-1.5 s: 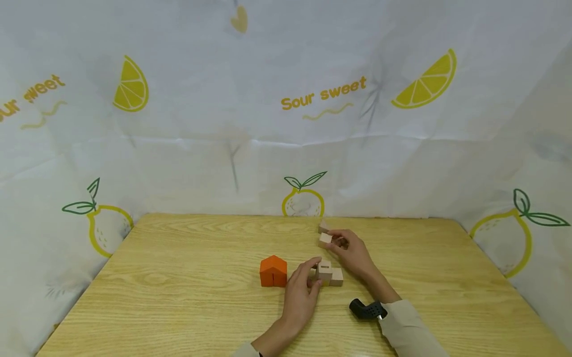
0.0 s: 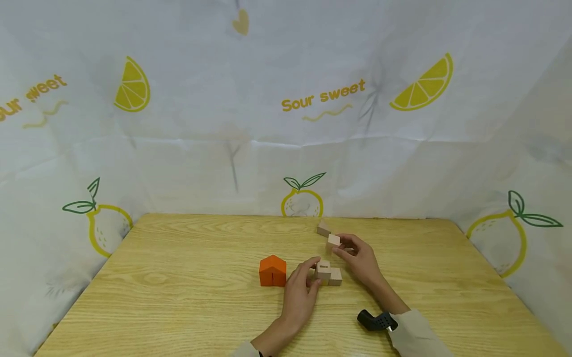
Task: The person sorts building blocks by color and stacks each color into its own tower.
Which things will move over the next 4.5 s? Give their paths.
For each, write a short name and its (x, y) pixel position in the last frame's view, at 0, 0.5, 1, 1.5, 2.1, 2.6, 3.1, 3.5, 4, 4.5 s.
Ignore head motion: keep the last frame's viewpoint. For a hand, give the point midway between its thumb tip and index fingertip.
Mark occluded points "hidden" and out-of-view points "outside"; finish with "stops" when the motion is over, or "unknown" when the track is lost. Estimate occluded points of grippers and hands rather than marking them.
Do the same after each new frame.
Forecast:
plain wooden cube: (333, 243) (337, 253) (341, 261) (338, 268) stops
right hand: (342, 243) (347, 253) (351, 262) (349, 269) (347, 270) (346, 271) (346, 272) (346, 271) (349, 266) (354, 257)

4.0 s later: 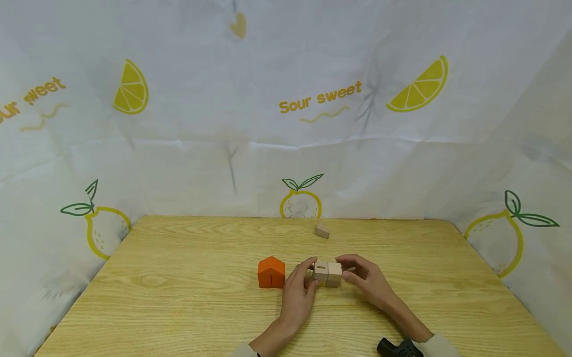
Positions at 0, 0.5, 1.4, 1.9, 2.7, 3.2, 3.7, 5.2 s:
plain wooden triangular block: (322, 230) (322, 230) (322, 230) (322, 230) (322, 229) (325, 229) (322, 230) (332, 244)
right hand: (347, 267) (352, 258) (341, 240) (330, 235) (329, 232) (332, 231) (327, 232) (342, 246)

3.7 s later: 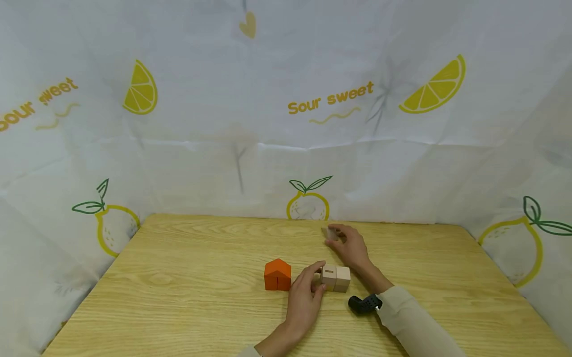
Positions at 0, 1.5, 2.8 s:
plain wooden triangular block: (330, 233) (340, 248) (335, 268)
right hand: (335, 235) (350, 250) (345, 269)

